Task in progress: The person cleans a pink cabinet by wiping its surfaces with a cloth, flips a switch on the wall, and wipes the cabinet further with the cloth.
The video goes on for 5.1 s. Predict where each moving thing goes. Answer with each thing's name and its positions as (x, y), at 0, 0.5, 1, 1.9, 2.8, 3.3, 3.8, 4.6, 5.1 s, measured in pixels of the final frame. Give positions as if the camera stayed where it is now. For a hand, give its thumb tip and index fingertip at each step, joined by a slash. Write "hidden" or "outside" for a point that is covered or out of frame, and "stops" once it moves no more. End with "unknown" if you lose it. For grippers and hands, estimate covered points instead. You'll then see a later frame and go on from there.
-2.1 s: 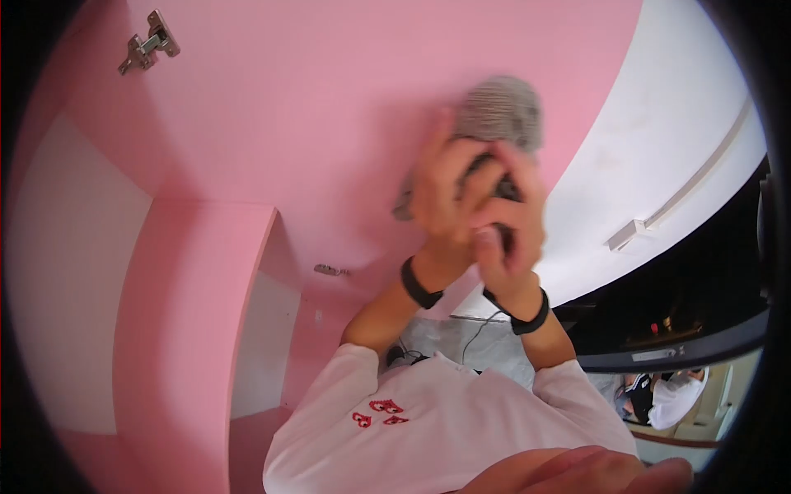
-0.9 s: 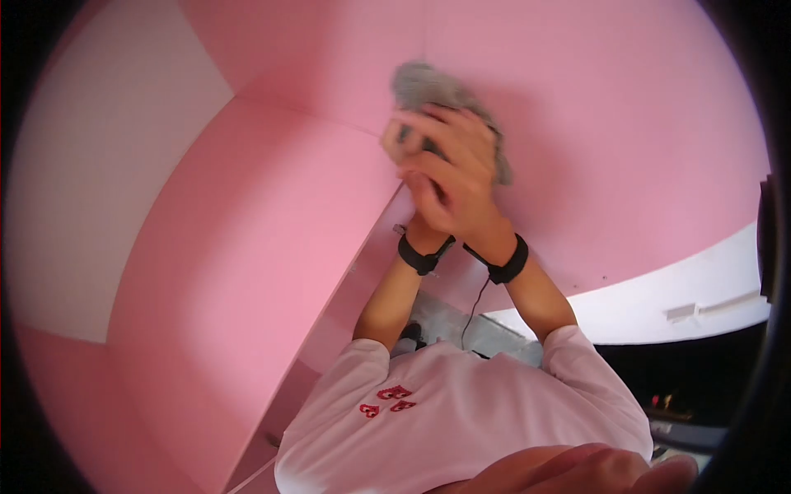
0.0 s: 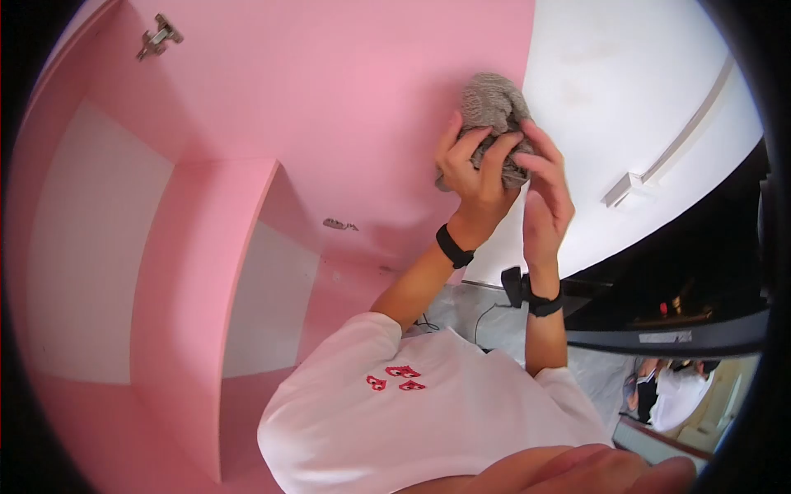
gray cleaning cloth: (492, 121) (540, 207) (365, 140) (367, 147) (515, 182) (296, 145) (274, 164) (500, 151) (519, 187)
left hand: (510, 142)/(503, 126) (517, 231)/(527, 200) (342, 190)/(299, 157) (357, 187)/(349, 136) (488, 226)/(477, 179) (307, 203)/(281, 172) (263, 192)/(265, 169) (503, 199)/(489, 153) (510, 230)/(495, 182)
right hand: (523, 188)/(515, 157) (556, 220)/(531, 192) (352, 142)/(366, 124) (378, 167)/(368, 144) (524, 181)/(525, 170) (293, 160)/(288, 143) (287, 178)/(279, 161) (508, 158)/(512, 148) (521, 183)/(519, 174)

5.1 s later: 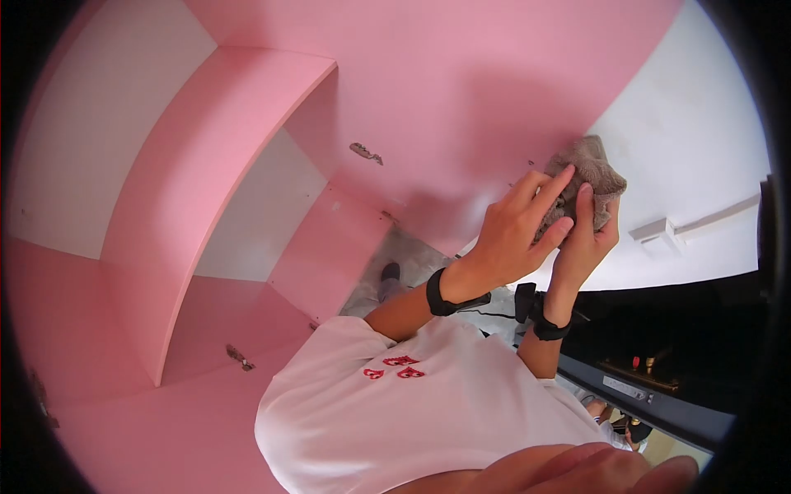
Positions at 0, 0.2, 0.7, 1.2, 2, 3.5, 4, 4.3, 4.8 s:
gray cleaning cloth: (585, 180) (545, 140) (440, 93) (320, 72) (608, 195) (357, 64) (557, 118) (625, 220) (535, 134)
left hand: (563, 217)/(565, 166) (515, 162)/(514, 113) (406, 117)/(405, 74) (322, 95)/(321, 75) (578, 214)/(601, 176) (395, 110)/(387, 93) (556, 181)/(561, 142) (592, 246)/(627, 187) (502, 174)/(508, 109)
right hand: (587, 178)/(587, 169) (549, 128)/(552, 121) (457, 70)/(462, 70) (310, 68)/(311, 56) (598, 195)/(602, 195) (348, 78)/(357, 65) (571, 134)/(572, 129) (646, 216)/(633, 200) (541, 133)/(535, 118)

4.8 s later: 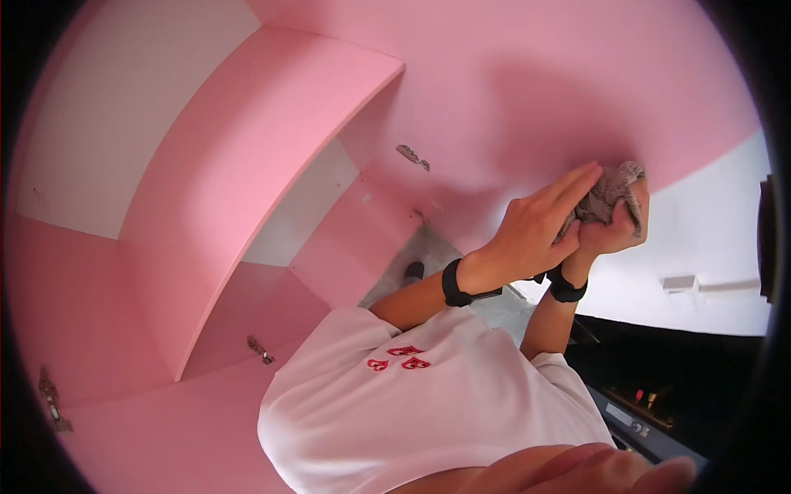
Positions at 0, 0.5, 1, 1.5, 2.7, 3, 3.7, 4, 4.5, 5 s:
gray cleaning cloth: (611, 195) (428, 77) (418, 75) (607, 184) (455, 98) (406, 77) (571, 166) (617, 220) (603, 239) (442, 88)
left hand: (571, 226)/(591, 166) (430, 123)/(419, 87) (457, 134)/(444, 111) (597, 251)/(609, 194) (449, 143)/(437, 101) (429, 117)/(407, 89) (585, 229)/(580, 210) (609, 268)/(608, 246) (571, 258)/(597, 207) (439, 127)/(423, 88)
right hand: (617, 197)/(612, 178) (410, 93)/(414, 76) (429, 100)/(428, 86) (622, 224)/(621, 207) (428, 120)/(431, 98) (400, 95)/(398, 80) (583, 200)/(586, 183) (623, 252)/(624, 238) (604, 253)/(607, 236) (430, 93)/(435, 77)

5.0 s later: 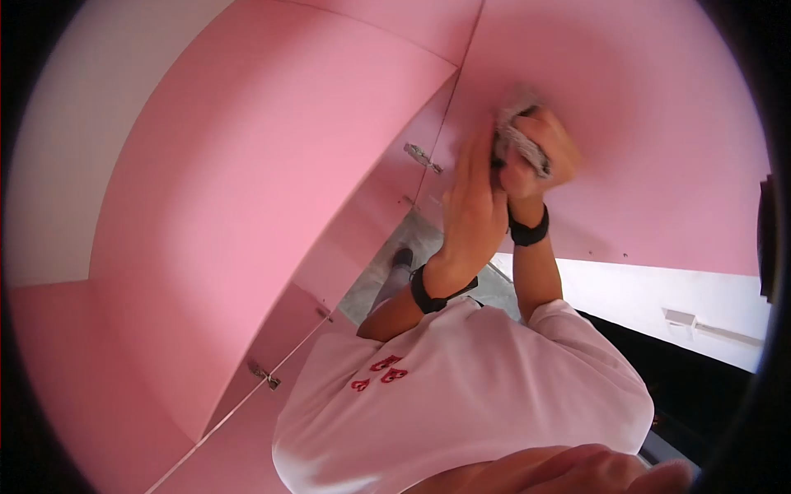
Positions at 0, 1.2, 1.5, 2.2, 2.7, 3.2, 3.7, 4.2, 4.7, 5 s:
gray cleaning cloth: (517, 131) (650, 309) (622, 223) (495, 72) (681, 255) (622, 322) (550, 297) (468, 147) (502, 124) (589, 185)
left hand: (498, 173)/(486, 121) (643, 297)/(668, 300) (618, 218)/(639, 214) (534, 91)/(492, 41) (684, 269)/(699, 242) (618, 336)/(644, 316) (532, 318)/(545, 289) (476, 193)/(476, 143) (496, 165)/(507, 109) (573, 228)/(594, 185)
right hand: (507, 141)/(516, 119) (630, 350)/(662, 323) (598, 264)/(645, 241) (496, 127)/(505, 58) (656, 291)/(695, 270) (626, 337)/(630, 310) (571, 287)/(554, 267) (486, 151)/(463, 133) (509, 124)/(481, 113) (598, 195)/(575, 160)

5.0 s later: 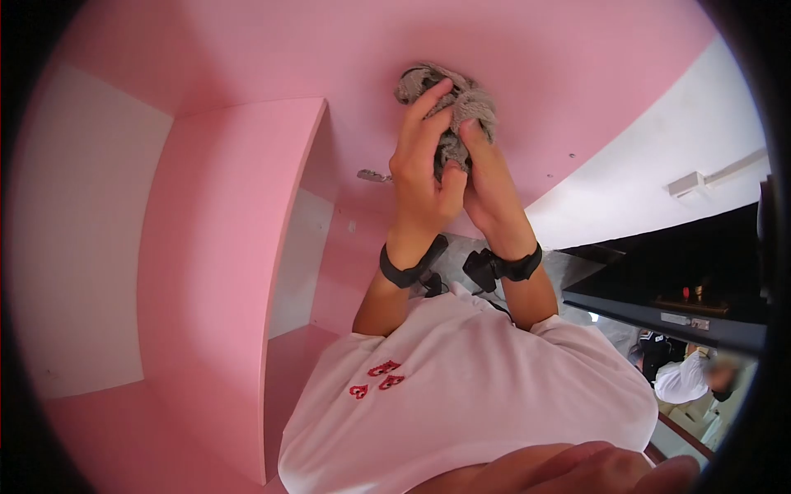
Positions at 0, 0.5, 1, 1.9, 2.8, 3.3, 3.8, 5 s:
gray cleaning cloth: (452, 111) (616, 162) (619, 160) (425, 114) (646, 217) (513, 145) (383, 129) (647, 245)
left hand: (456, 153)/(451, 108) (609, 205)/(624, 173) (607, 207)/(627, 178) (447, 147)/(428, 107) (644, 260)/(661, 228) (481, 219)/(483, 173) (397, 207)/(376, 178) (587, 307)/(589, 282)
right hand: (465, 113)/(442, 101) (625, 174)/(594, 152) (637, 179)/(601, 151) (447, 107)/(425, 113) (655, 221)/(630, 199) (543, 131)/(508, 122) (399, 101)/(379, 112) (661, 241)/(650, 226)

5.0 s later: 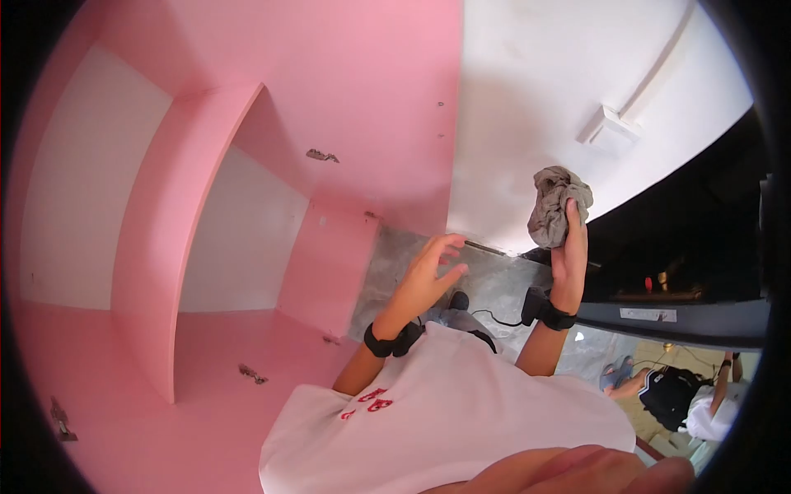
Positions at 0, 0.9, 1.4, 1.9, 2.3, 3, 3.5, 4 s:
gray cleaning cloth: (557, 206) (444, 85) (285, 85) (380, 118) (444, 141) (418, 125) (399, 126) (478, 166)
left hand: (463, 265)/(462, 235) (328, 116)/(318, 79) (286, 105)/(279, 98) (297, 196)/(297, 192) (246, 362)/(281, 356) (223, 344)/(241, 346) (221, 336)/(230, 343) (338, 377)/(341, 384)
right hand: (571, 197)/(562, 187) (409, 89)/(461, 75) (285, 105)/(272, 84) (396, 142)/(372, 118) (437, 167)/(438, 135) (405, 146)/(418, 113) (387, 146)/(400, 114) (462, 194)/(481, 151)

